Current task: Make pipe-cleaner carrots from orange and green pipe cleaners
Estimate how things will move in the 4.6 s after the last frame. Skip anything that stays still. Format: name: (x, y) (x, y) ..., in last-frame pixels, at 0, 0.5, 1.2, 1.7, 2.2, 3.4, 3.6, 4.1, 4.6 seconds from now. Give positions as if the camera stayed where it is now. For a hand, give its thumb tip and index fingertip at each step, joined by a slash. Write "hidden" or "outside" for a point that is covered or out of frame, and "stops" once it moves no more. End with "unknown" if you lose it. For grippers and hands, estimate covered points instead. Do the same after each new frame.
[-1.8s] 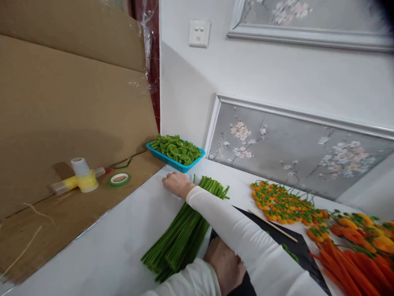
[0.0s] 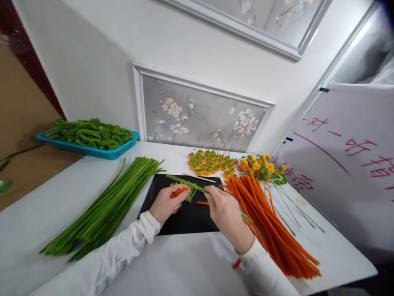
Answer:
orange and yellow pipe-cleaner coil: (179, 192) (179, 195) (179, 194) (177, 191) (172, 194) (176, 196) (173, 195) (174, 196) (176, 199)
green pipe cleaner: (206, 192) (241, 204) (249, 224) (234, 177) (206, 171) (202, 189) (203, 190) stops
orange pipe cleaner: (243, 243) (251, 232) (254, 253) (272, 243) (270, 204) stops
left hand: (191, 191)/(191, 190) (190, 195)/(189, 193) (190, 194)/(189, 191) (189, 191)/(187, 188) (186, 191)/(183, 190) (186, 196)/(188, 193) (184, 194)/(185, 191) (185, 196)/(186, 192) (187, 200)/(188, 195)
right hand: (209, 195)/(205, 193) (243, 208)/(240, 211) (252, 225)/(247, 227) (235, 180)/(229, 179) (208, 172)/(204, 169) (212, 190)/(200, 186) (210, 190)/(202, 189) stops

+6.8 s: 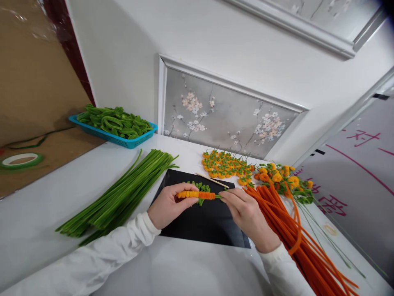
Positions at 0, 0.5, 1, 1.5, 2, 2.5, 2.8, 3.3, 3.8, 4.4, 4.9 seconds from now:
orange and yellow pipe-cleaner coil: (196, 195) (196, 198) (202, 207) (198, 220) (189, 231) (188, 220) (189, 222) (189, 222) (193, 218) (193, 189) (197, 190)
green pipe cleaner: (219, 197) (217, 200) (213, 205) (212, 205) (209, 206) (203, 207) (194, 218) (191, 221) (193, 218) (202, 183) (205, 187)
left hand: (197, 198)/(198, 192) (199, 202)/(200, 199) (205, 209)/(210, 209) (209, 212)/(208, 223) (214, 207)/(211, 221) (208, 203)/(204, 217) (211, 206)/(205, 220) (209, 204)/(205, 219) (205, 198)/(208, 216) (189, 197)/(198, 179) (194, 202)/(200, 181)
right hand: (225, 199)/(217, 195) (218, 203)/(213, 198) (214, 208)/(207, 204) (222, 200)/(213, 202) (217, 204)/(209, 206) (228, 198)/(220, 199) (222, 201)/(215, 203) (219, 203)/(212, 205) (223, 200)/(218, 200) (232, 201)/(219, 205) (224, 203)/(217, 203)

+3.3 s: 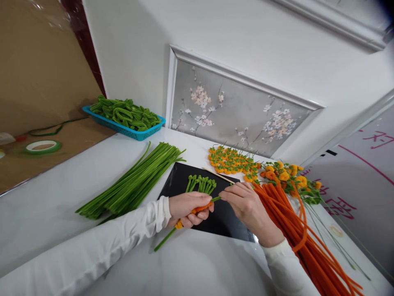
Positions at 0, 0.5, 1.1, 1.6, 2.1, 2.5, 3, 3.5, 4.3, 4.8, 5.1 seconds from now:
orange and yellow pipe-cleaner coil: (196, 211) (200, 208) (201, 181) (205, 181) (207, 184) (206, 179) (206, 178) (207, 179) (211, 183) stops
green pipe cleaner: (198, 210) (200, 208) (210, 176) (213, 179) (215, 183) (217, 180) (218, 179) (218, 180) (222, 180) (224, 183) (225, 184)
left hand: (216, 196)/(211, 210) (213, 190)/(215, 207) (197, 188)/(206, 171) (202, 193)/(208, 173) (210, 194)/(210, 179) (209, 191)/(207, 176) (209, 190)/(206, 176) (208, 187)/(207, 177) (210, 189)/(212, 178) (212, 191)/(209, 181) (212, 191)/(209, 184)
right hand: (225, 195)/(218, 198) (229, 193)/(224, 193) (239, 195)/(226, 197) (232, 195)/(224, 195) (227, 195)/(220, 193) (221, 198)/(216, 193) (222, 202)/(215, 202) (220, 204)/(213, 205) (217, 200)/(213, 198) (213, 204)/(212, 204) (212, 203)/(212, 202)

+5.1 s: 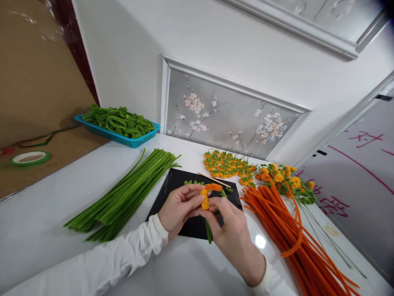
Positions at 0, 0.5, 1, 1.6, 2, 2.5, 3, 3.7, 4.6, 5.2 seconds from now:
orange and yellow pipe-cleaner coil: (206, 192) (202, 192) (203, 192) (202, 194) (201, 191) (205, 194) (213, 208) (208, 215) (202, 208) (198, 202)
green pipe cleaner: (219, 189) (215, 187) (215, 191) (214, 192) (211, 189) (214, 193) (208, 228) (200, 225) (209, 202) (209, 200)
left hand: (206, 197)/(204, 190) (204, 192)/(198, 187) (206, 194)/(199, 191) (206, 195)/(200, 194) (202, 190)/(195, 189) (207, 198)/(201, 195) (211, 202)/(206, 202) (211, 203)/(206, 208) (205, 217)/(212, 208) (206, 209)/(209, 200)
right hand: (207, 210)/(207, 208) (209, 215)/(203, 209) (208, 216)/(199, 212) (209, 210)/(203, 202) (208, 210)/(202, 203) (210, 209)/(205, 206) (218, 198)/(214, 201) (224, 193)/(222, 198) (229, 189)/(225, 191) (224, 195)/(219, 197)

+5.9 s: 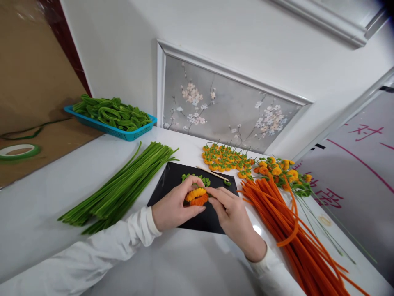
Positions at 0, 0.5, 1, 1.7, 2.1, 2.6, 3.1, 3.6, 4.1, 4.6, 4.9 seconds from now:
orange and yellow pipe-cleaner coil: (197, 197) (203, 196) (206, 194) (189, 217) (186, 216) (186, 212) (190, 211) (200, 205) (195, 202) (192, 199) (193, 196)
green pipe cleaner: (206, 194) (212, 195) (214, 195) (198, 213) (196, 210) (195, 207) (182, 216) (191, 216) (205, 203) (203, 201) (203, 199)
left hand: (203, 207)/(203, 189) (206, 208)/(205, 187) (200, 200)/(202, 204) (211, 208)/(201, 217) (204, 208)/(197, 218) (201, 205)/(193, 213) (205, 194)/(201, 201) (198, 213)/(203, 197) (204, 217)/(207, 200) (204, 205)/(202, 201) (205, 201)/(200, 198)
right hand: (213, 197)/(202, 191) (216, 198)/(209, 196) (217, 196)/(212, 196) (206, 213)/(204, 221) (212, 208)/(213, 219) (219, 205)/(219, 215) (203, 208)/(194, 209) (211, 200)/(205, 202) (205, 205)/(204, 206) (211, 203)/(212, 214) (215, 201)/(216, 210)

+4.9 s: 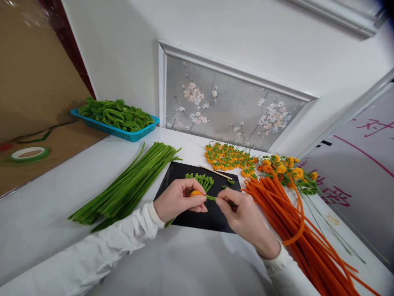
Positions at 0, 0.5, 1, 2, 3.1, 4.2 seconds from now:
orange and yellow pipe-cleaner coil: (196, 195) (201, 194) (205, 202) (203, 189) (203, 204) (206, 203)
green pipe cleaner: (207, 197) (209, 196) (201, 216) (212, 202) (216, 201) (218, 199)
left hand: (209, 199)/(204, 197) (210, 201)/(209, 193) (206, 213)/(212, 197) (209, 200)/(206, 185) (208, 211)/(216, 209) (216, 212)/(225, 201)
right hand: (218, 200)/(220, 209) (217, 199)/(209, 197) (216, 198)/(215, 210) (208, 205)/(210, 191) (212, 199)/(207, 202) (210, 198)/(209, 203)

